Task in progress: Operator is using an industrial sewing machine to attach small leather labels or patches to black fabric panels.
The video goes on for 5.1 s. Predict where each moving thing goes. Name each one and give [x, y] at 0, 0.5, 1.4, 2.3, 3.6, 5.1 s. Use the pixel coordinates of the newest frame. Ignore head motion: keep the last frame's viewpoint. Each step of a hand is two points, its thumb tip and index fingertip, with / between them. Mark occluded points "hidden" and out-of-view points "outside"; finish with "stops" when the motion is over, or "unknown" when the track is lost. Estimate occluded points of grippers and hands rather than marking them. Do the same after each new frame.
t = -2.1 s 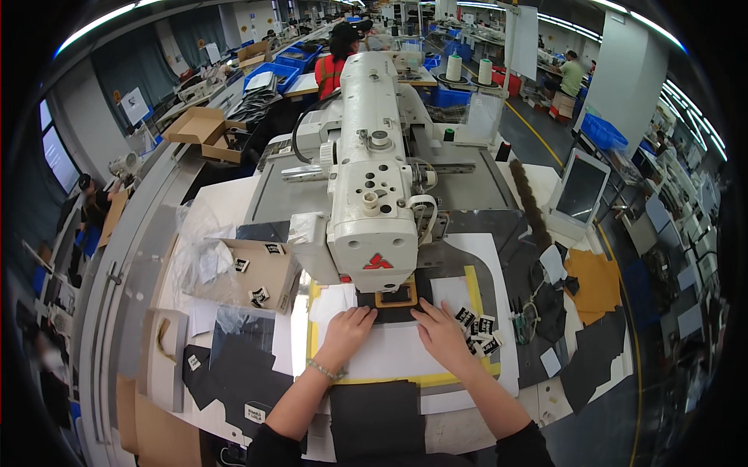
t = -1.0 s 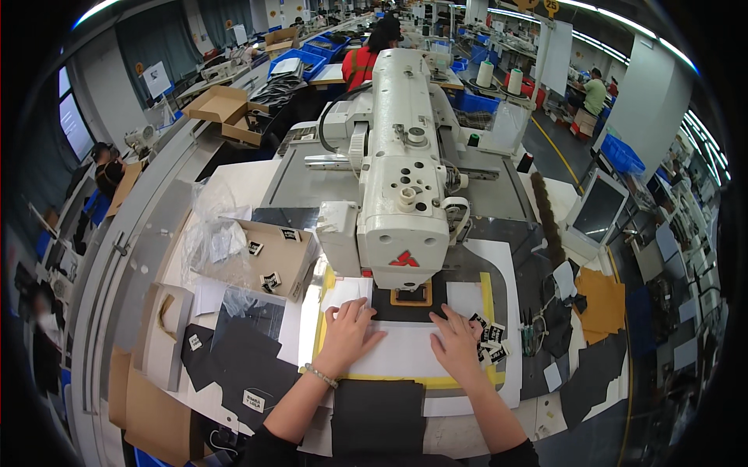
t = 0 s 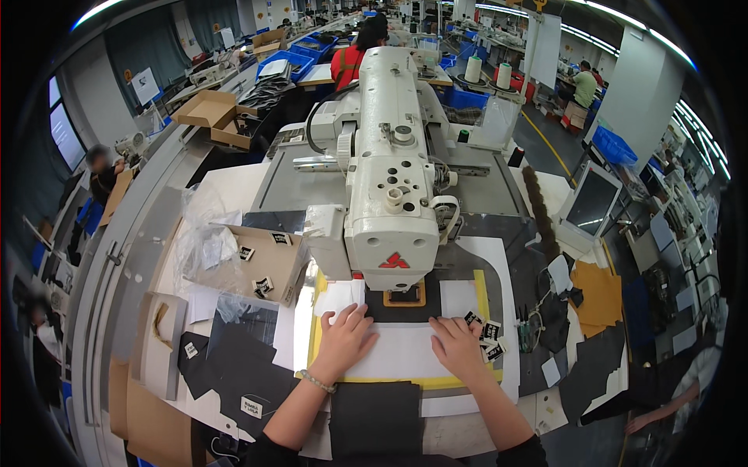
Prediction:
small white printed label: hidden hidden hidden [478, 316] [400, 302] [402, 297]
left hand: [374, 336]/[369, 322] [373, 335]/[373, 320] [371, 336]/[373, 320] [370, 336]/[372, 320] [389, 309]/[392, 304] [406, 338]/[399, 306]
right hand: [435, 339]/[433, 323] [429, 324]/[433, 303] [436, 321]/[439, 300] [474, 321]/[477, 316] [409, 308]/[409, 302] [411, 318]/[411, 300]

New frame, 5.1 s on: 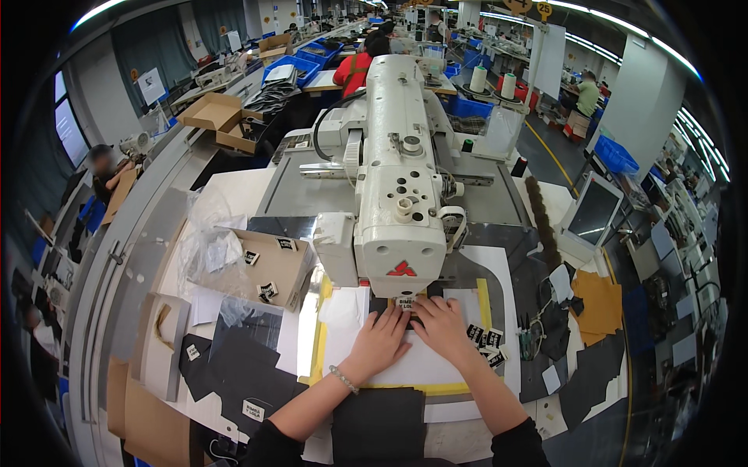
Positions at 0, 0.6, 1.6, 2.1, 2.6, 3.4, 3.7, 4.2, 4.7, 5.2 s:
left hand: [409, 345]/[403, 313] [394, 344]/[380, 311] [391, 339]/[381, 312] [388, 329]/[379, 304] [387, 329]/[379, 304] [381, 331]/[385, 310] [384, 326]/[393, 309] [382, 320]/[394, 310] [379, 320]/[391, 312] [370, 310]/[381, 302]
right hand: [414, 325]/[414, 307] [409, 328]/[404, 309] [416, 325]/[407, 311] [417, 313]/[409, 300] [421, 315]/[415, 301] [405, 332]/[404, 325] [404, 333]/[405, 320] [405, 330]/[405, 322] [404, 335]/[404, 331] [399, 329]/[407, 330]

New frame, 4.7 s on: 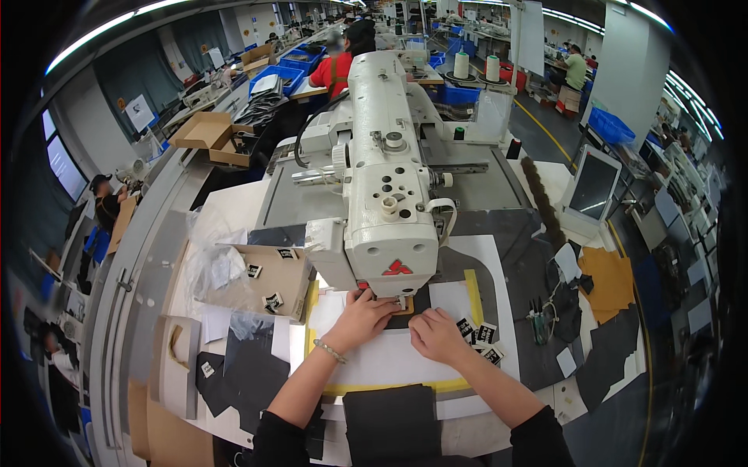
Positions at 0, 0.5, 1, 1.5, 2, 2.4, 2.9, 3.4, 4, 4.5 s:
black fabric panel: [402, 312] [398, 302] [399, 302] [409, 313] [411, 309] [408, 311] [412, 357] [391, 383] [390, 388] [383, 377]
small white printed label: [401, 304] [404, 302] [408, 301] [411, 300] [411, 300] [410, 300] [422, 370] [407, 387] [406, 388] hidden
thread snips on a cord: [538, 325] [538, 325] [538, 325] [538, 325] [538, 325] [538, 325] [538, 325] [538, 314] [438, 334] [426, 332]
left hand: [386, 319]/[397, 309] [377, 309]/[387, 300] [371, 313]/[384, 299] [377, 327]/[382, 326] [386, 321]/[390, 320] [390, 327]/[392, 323] [398, 394]/[416, 381] [407, 418]/[425, 410] [412, 432]/[428, 420] [385, 393]/[384, 388]
right hand: [412, 332]/[412, 327] [406, 326]/[414, 326] [410, 336]/[408, 328] [432, 328]/[435, 322] [437, 328]/[444, 315] [428, 325]/[427, 319] [446, 388]/[442, 381] [533, 322]/[544, 314] [450, 336]/[433, 316] [436, 336]/[427, 323]

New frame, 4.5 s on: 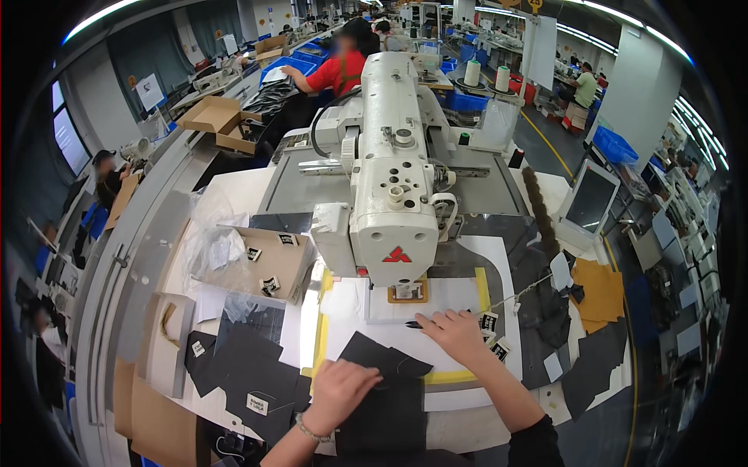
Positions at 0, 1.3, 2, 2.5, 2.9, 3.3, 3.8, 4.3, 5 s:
black fabric panel: [376, 364] [259, 370] [248, 371] stops
thread snips on a cord: [421, 325] [532, 319] stops
thin white backing patch: hidden hidden [345, 314] [397, 331] [410, 316] [411, 314] [409, 299] stops
left hand: [376, 382]/[375, 376] [260, 362]/[250, 337] [347, 320]/[343, 316] [389, 338]/[387, 333] [397, 333]/[405, 324] [399, 330]/[406, 318] [415, 332]/[413, 306] [420, 325]/[416, 299] [403, 333]/[410, 310]
right hand: [429, 331]/[421, 317] [531, 325]/[536, 312] [465, 341]/[469, 321] [409, 334]/[408, 330] [423, 323]/[422, 318] [414, 336]/[419, 318] [409, 337]/[413, 313] [405, 336]/[411, 317] [425, 365]/[432, 342]

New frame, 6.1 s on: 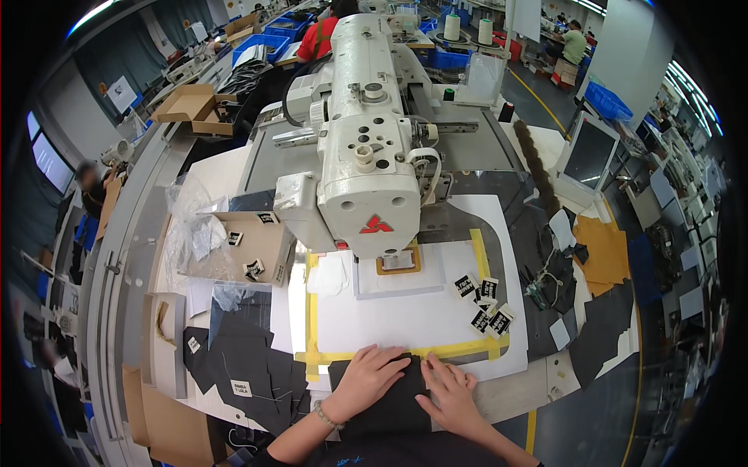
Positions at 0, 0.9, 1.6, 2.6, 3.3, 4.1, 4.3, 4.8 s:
black fabric panel: [383, 395] [435, 331] [463, 275] [455, 265] [400, 268] stops
left hand: [401, 375]/[407, 359] [420, 338]/[424, 309] [414, 307]/[426, 299] [404, 302]/[418, 292] [367, 298]/[375, 284] [365, 302]/[373, 287] [365, 298]/[370, 285] [372, 302]/[369, 286]
right hand: [417, 399]/[424, 367] [458, 330]/[459, 298] [477, 296]/[487, 253] [471, 283]/[479, 235] [428, 290]/[420, 274] [440, 287]/[427, 276] [444, 289]/[433, 280] [434, 293]/[429, 284]

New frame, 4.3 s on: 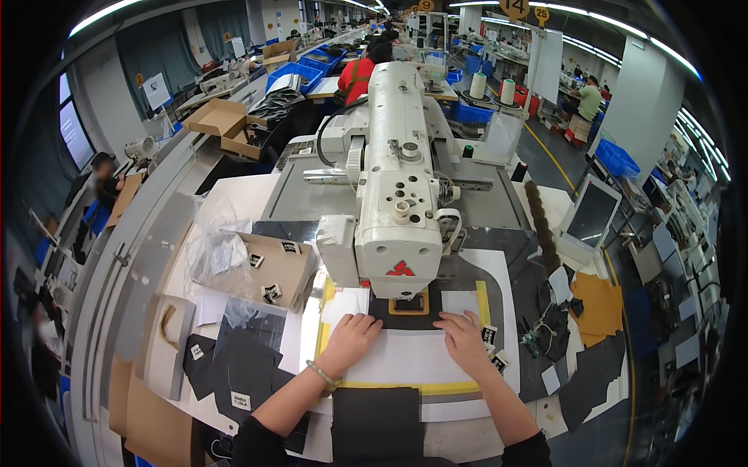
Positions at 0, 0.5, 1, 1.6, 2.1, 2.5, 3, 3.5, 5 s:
left hand: [373, 334]/[379, 323] [379, 338]/[378, 324] [378, 338]/[369, 325] [379, 340]/[373, 328] [384, 345]/[379, 319] [382, 345]/[378, 319] [377, 347]/[381, 327] [374, 349]/[375, 329] [407, 369]/[403, 339]
right hand: [447, 333]/[437, 324] [438, 336]/[434, 327] [442, 333]/[440, 326] [443, 333]/[441, 324] [442, 317]/[437, 304] [433, 320]/[437, 301] [434, 349]/[436, 330] [436, 349]/[438, 331] [430, 347]/[432, 328]

